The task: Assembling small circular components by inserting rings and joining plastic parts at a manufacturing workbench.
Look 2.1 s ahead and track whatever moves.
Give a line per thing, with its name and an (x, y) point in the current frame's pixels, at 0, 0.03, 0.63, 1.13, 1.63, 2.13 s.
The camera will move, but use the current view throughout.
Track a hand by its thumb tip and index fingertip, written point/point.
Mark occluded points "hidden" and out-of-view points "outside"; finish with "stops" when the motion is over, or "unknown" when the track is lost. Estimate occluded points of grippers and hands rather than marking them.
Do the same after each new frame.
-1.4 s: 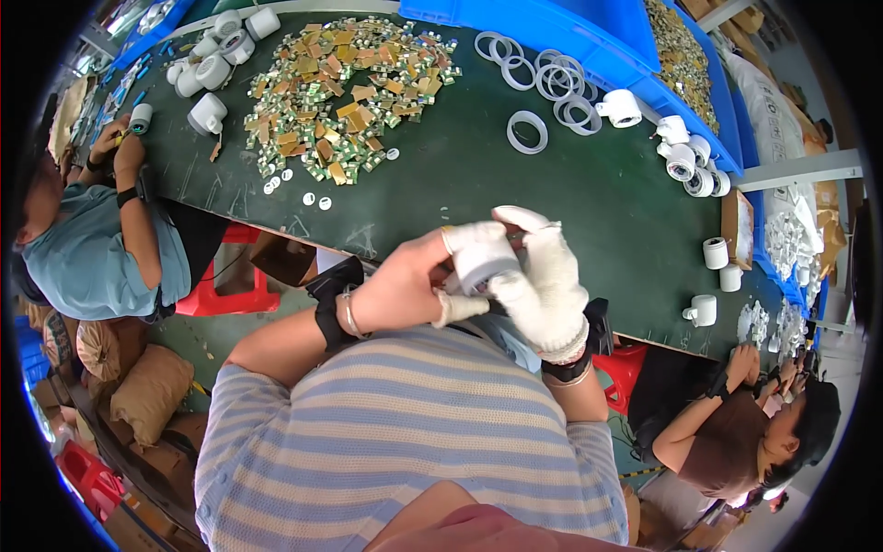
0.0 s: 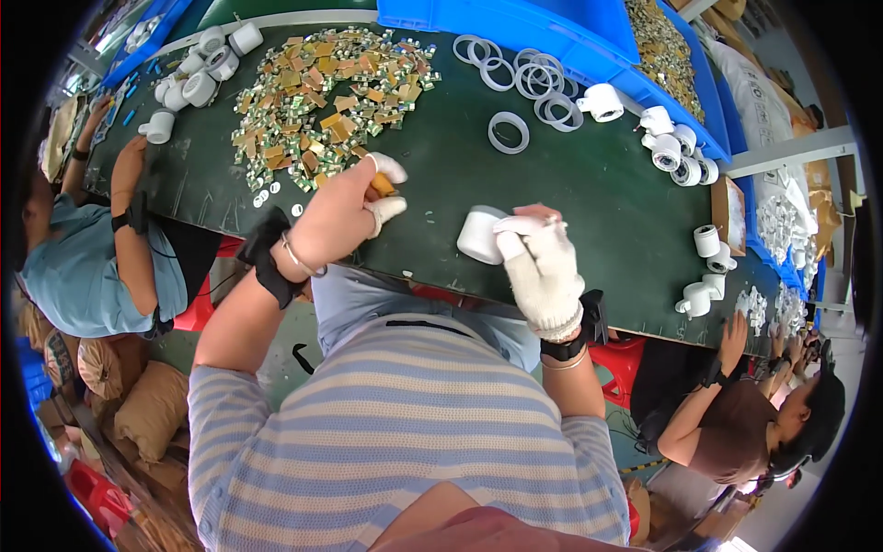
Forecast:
white cylindrical plastic housing with ring: (483, 235) (481, 235) (466, 252) (460, 247) (459, 253) (456, 264)
small tan and green circuit board: (381, 182) (386, 188) (430, 241) (427, 247) (424, 253) (421, 265)
left hand: (383, 201)/(385, 186) (393, 206)/(395, 190) (444, 257)/(446, 235) (438, 264)/(438, 243) (438, 273)/(440, 253) (440, 282)/(440, 263)
right hand: (509, 236)/(508, 230) (507, 236)/(505, 230) (477, 249)/(476, 242) (475, 256)/(475, 248) (474, 264)/(477, 258) (463, 281)/(467, 262)

